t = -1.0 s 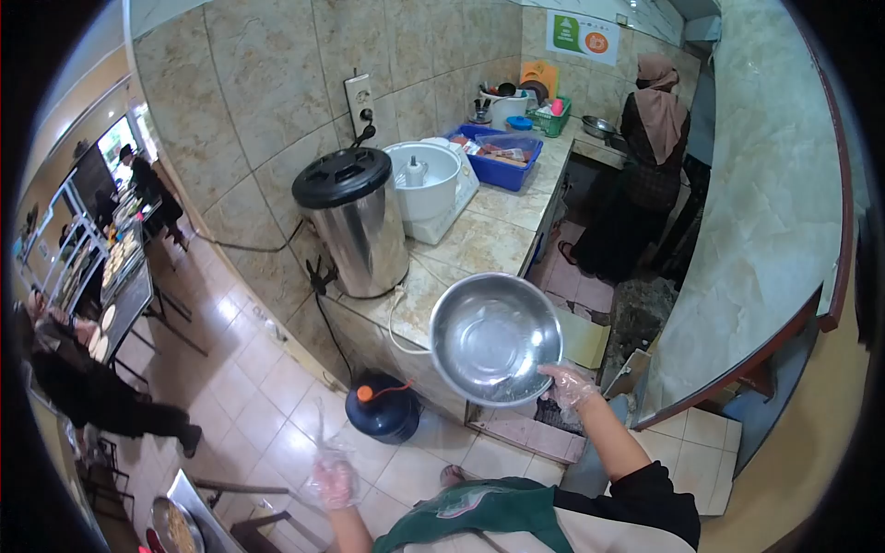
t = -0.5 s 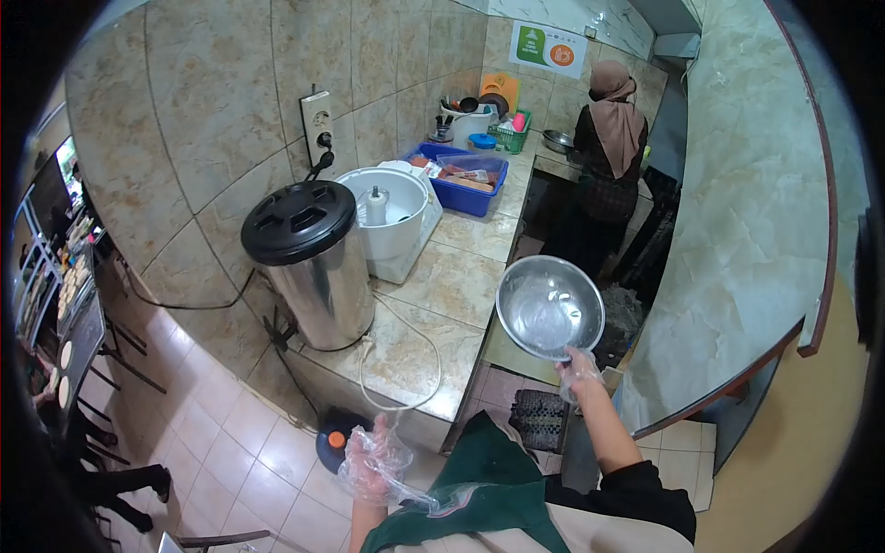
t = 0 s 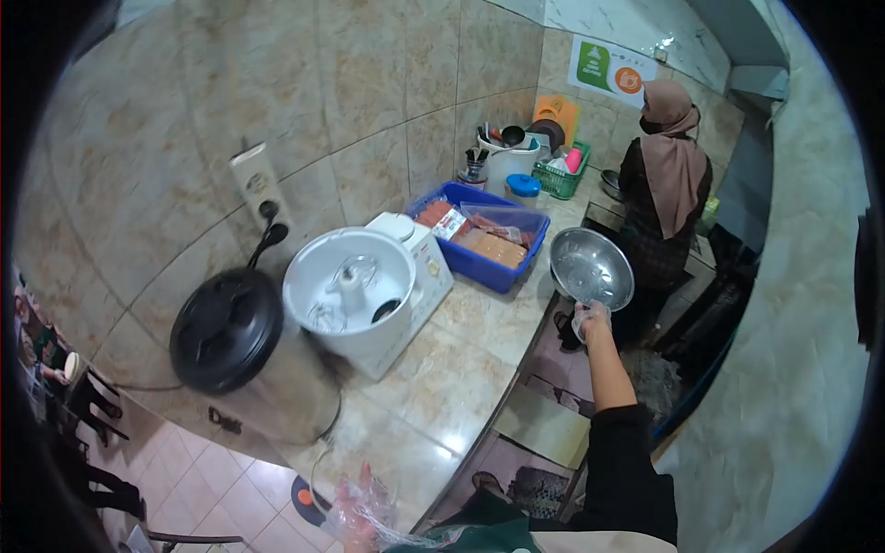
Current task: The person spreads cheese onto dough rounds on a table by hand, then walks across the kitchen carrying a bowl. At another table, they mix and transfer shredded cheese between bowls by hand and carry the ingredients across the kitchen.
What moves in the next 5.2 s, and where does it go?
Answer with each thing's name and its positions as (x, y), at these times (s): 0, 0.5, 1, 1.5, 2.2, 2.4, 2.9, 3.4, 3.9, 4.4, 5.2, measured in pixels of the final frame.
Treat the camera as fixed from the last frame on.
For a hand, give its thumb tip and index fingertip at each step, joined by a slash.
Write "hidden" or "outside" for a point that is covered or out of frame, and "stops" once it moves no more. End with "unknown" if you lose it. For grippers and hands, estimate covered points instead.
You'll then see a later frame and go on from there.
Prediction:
empty stainless steel bowl: (592, 270) (579, 218) (570, 204) hidden hidden hidden hidden hidden hidden hidden hidden
left hand: (339, 477)/(365, 468) (408, 410)/(429, 400) (410, 408)/(426, 399) (337, 454)/(343, 433) unknown
right hand: (590, 298)/(589, 295) (579, 231)/(577, 235) (572, 220)/(572, 230) (433, 426)/(418, 410) unknown

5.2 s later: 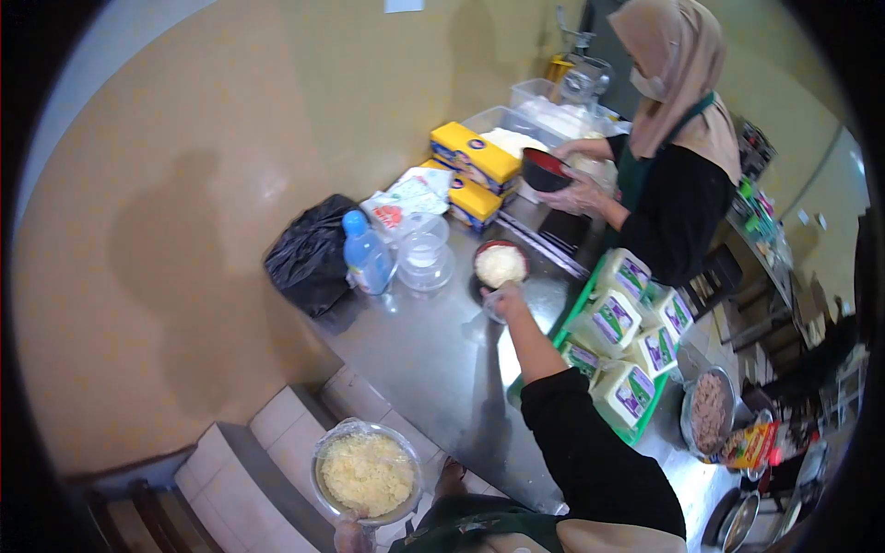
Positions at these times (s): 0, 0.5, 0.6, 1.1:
steel bowl of shredded cheese with plastic cover: (366, 473) (475, 407) (540, 416) outside
small dark bowl of white grated cheese: (501, 265) (518, 465) (544, 495) outside
left hand: (359, 517)/(357, 511) (463, 442)/(465, 438) (522, 452)/(521, 445) outside
right hand: (501, 278)/(501, 274) (520, 492)/(517, 482) (547, 520)/(547, 510) outside

